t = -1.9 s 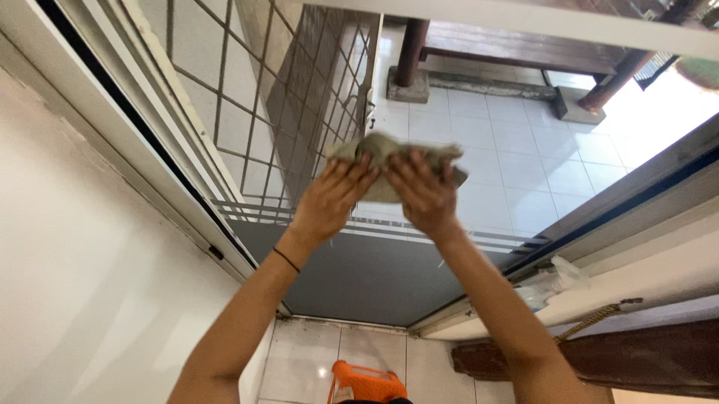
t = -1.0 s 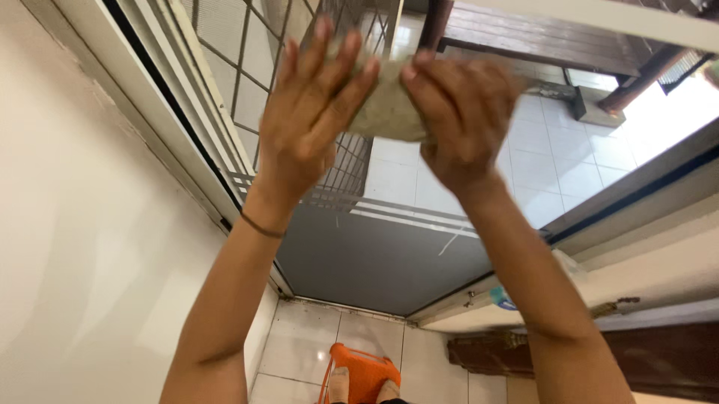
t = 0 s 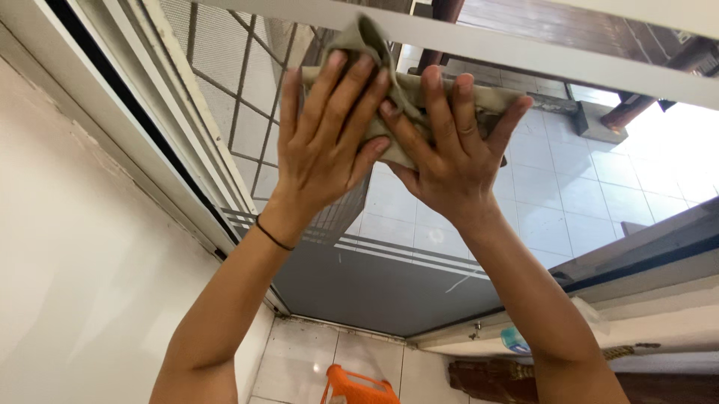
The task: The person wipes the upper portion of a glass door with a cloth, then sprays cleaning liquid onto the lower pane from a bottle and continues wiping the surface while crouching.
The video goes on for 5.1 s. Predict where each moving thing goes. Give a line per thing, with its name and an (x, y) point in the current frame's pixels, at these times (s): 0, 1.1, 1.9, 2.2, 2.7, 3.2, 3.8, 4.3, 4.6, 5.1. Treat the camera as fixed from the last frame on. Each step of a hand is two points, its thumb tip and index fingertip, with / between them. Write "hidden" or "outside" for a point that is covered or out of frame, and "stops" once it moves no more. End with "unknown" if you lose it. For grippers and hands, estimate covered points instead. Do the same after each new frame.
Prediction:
grey-green cleaning cloth: (399, 101) (481, 170) (435, 250) (446, 262) (625, 196) (480, 277) (560, 272) outside (608, 282) (488, 301)
left hand: (390, 135)/(379, 74) (452, 183)/(458, 148) (409, 258)/(423, 243) (420, 265)/(431, 249) (572, 205)/(634, 172) (454, 279)/(478, 266) (523, 271)/(553, 254) (691, 247)/outside (576, 285)/(619, 271) (463, 305)/(489, 298)
right hand: (377, 158)/(384, 104) (482, 178)/(473, 171) (445, 259)/(440, 249) (458, 266)/(448, 259) (619, 205)/(604, 201) (487, 278)/(479, 279) (572, 285)/(561, 272) outside (606, 302)/(609, 281) (482, 313)/(481, 299)

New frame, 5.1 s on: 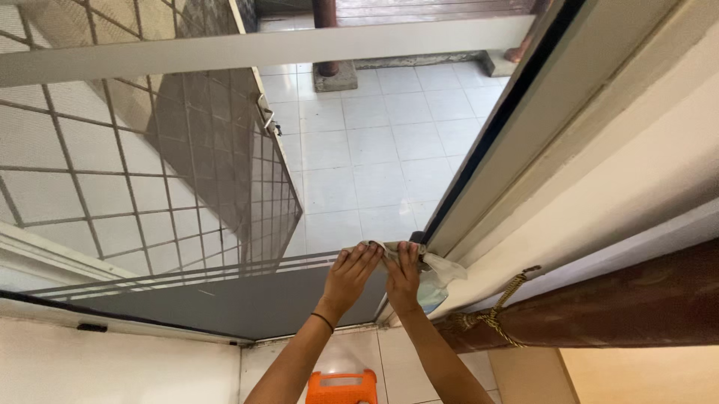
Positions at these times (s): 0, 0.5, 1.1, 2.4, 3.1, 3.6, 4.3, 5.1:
grey-green cleaning cloth: (388, 250) (404, 140) (382, 237) (305, 264) (213, 252) (217, 245) (263, 264) (249, 262)
left hand: (366, 266)/(379, 248) (369, 165)/(386, 132) (356, 256)/(368, 230) (277, 281)/(280, 263) (188, 278)/(180, 262) (195, 273)/(191, 261) (253, 287)/(243, 272) (243, 275)/(234, 266)
right hand: (394, 262)/(385, 252) (431, 163)/(410, 140) (393, 245)/(380, 234) (320, 265)/(299, 262) (231, 245)/(206, 247) (230, 249)/(211, 251) (281, 268)/(264, 269) (254, 268)/(242, 267)

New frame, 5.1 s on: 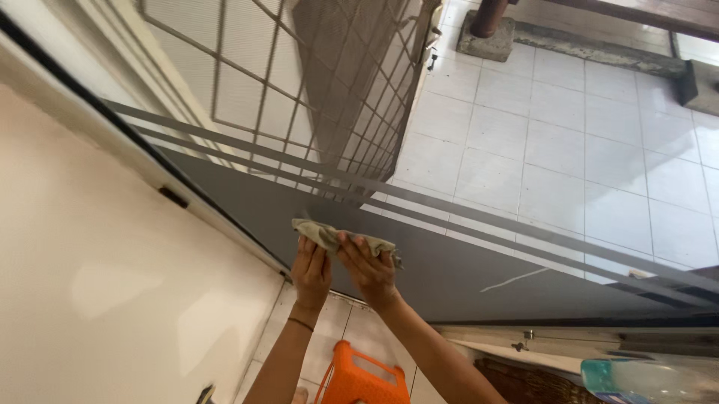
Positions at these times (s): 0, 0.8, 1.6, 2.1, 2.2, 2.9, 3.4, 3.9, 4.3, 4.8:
grey-green cleaning cloth: (343, 239) (370, 187) (210, 92) (380, 167) (394, 168) (374, 159) (249, 65) (447, 169) (601, 257) (404, 183)
left hand: (327, 248)/(324, 234) (338, 194)/(348, 183) (169, 106)/(169, 86) (349, 174)/(365, 168) (354, 176)/(374, 168) (348, 165)/(362, 161) (208, 81)/(220, 59) (394, 161)/(432, 164) (558, 260)/(605, 262) (360, 191)/(385, 180)
right hand: (345, 251)/(334, 242) (376, 213)/(362, 200) (227, 114)/(188, 89) (402, 199)/(390, 168) (408, 196)/(399, 172) (382, 181)/(378, 157) (259, 86)/(240, 60) (466, 188)/(452, 156) (606, 281)/(612, 250) (408, 203)/(403, 193)

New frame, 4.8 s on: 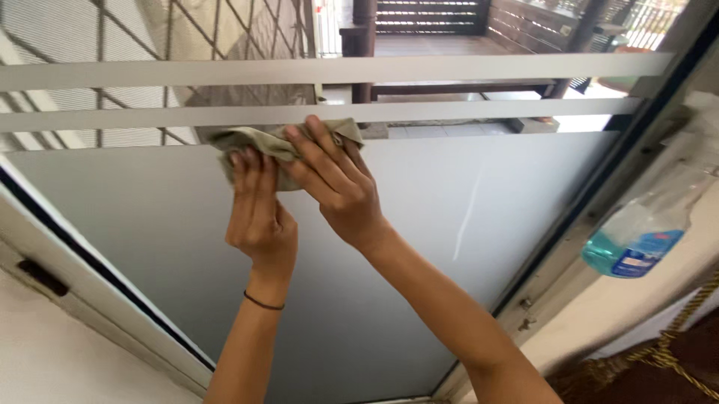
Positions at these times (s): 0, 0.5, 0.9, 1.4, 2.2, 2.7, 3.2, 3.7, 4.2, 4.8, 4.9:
grey-green cleaning cloth: (286, 151) (481, 102) (587, 69) (581, 112) (395, 128) (269, 146) (128, 163) (54, 150) (242, 104) (491, 69) (533, 68)
left hand: (259, 186)/(267, 154) (448, 120)/(480, 99) (568, 90)/(598, 58) (572, 141)/(593, 114) (371, 150)/(387, 131) (239, 168)/(254, 150) (100, 195)/(98, 172) (55, 187)/(13, 167) (225, 136)/(230, 112) (468, 93)/(491, 63) (505, 90)/(531, 63)
right hand: (300, 165)/(291, 161) (508, 119)/(492, 107) (600, 97)/(600, 63) (591, 144)/(594, 110) (403, 139)/(392, 123) (283, 155)/(263, 144) (135, 174)/(115, 165) (45, 167)/(27, 160) (261, 114)/(252, 114) (522, 100)/(510, 73) (561, 102)/(550, 64)

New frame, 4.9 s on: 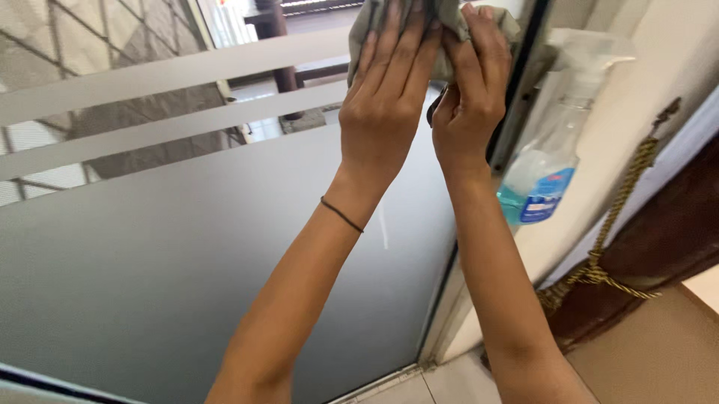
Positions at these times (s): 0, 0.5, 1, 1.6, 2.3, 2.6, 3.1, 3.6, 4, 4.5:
grey-green cleaning cloth: (433, 36) (476, 60) (426, 151) (428, 258) (504, 207) (503, 190) (461, 291) (370, 329) (313, 374) outside
spray bottle with blue label: (547, 151) (547, 151) (547, 151) (547, 151) (527, 95) (550, 78) (513, 224) (441, 247) (344, 283) (225, 340)
left hand: (414, 62)/(429, 31) (470, 85)/(490, 63) (426, 173)/(442, 156) (394, 261)/(422, 231) (473, 175)/(539, 133) (476, 160)/(547, 110) (425, 257)/(461, 214) (331, 351)/(325, 317) (283, 394)/(286, 372) outside
right hand: (467, 64)/(447, 30) (480, 112)/(494, 75) (437, 190)/(443, 165) (441, 256)/(449, 240) (546, 65)/(564, 42) (575, 39)/(594, 21) (527, 187)/(536, 142) (437, 232)/(445, 195) (332, 275)/(323, 247) (189, 334)/(170, 305)

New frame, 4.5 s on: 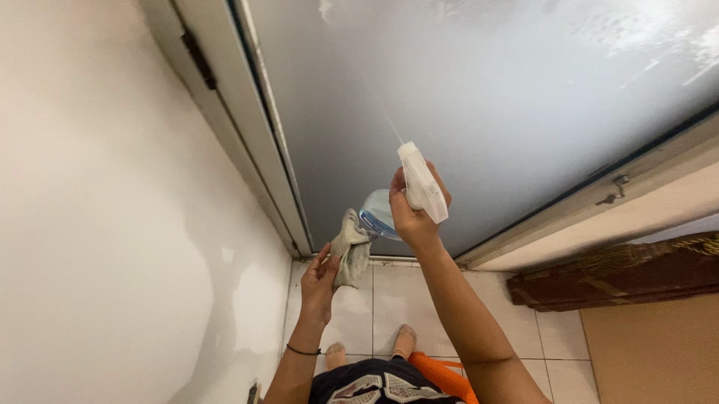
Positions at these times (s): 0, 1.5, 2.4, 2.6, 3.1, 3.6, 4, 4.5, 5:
grey-green cleaning cloth: (351, 251) (389, 268) (359, 274) (357, 277) (339, 279) (361, 279) (398, 271) (435, 267) (462, 353)
spray bottle with blue label: (400, 200) (449, 274) (403, 274) (402, 281) (376, 282) (409, 294) (442, 281) (482, 293) (505, 377)
left hand: (337, 260)/(332, 249) (386, 275)/(382, 265) (357, 280)/(353, 277) (356, 282)/(350, 278) (340, 283)/(334, 279) (361, 285)/(355, 282) (396, 279)/(394, 274) (436, 278)/(434, 269) (457, 361)/(458, 353)
right hand: (397, 185)/(400, 158) (452, 274)/(462, 268) (398, 262)/(402, 254) (402, 264)/(408, 257) (368, 270)/(369, 267) (414, 271)/(420, 270) (441, 274)/(446, 267) (474, 286)/(481, 281) (494, 362)/(499, 369)

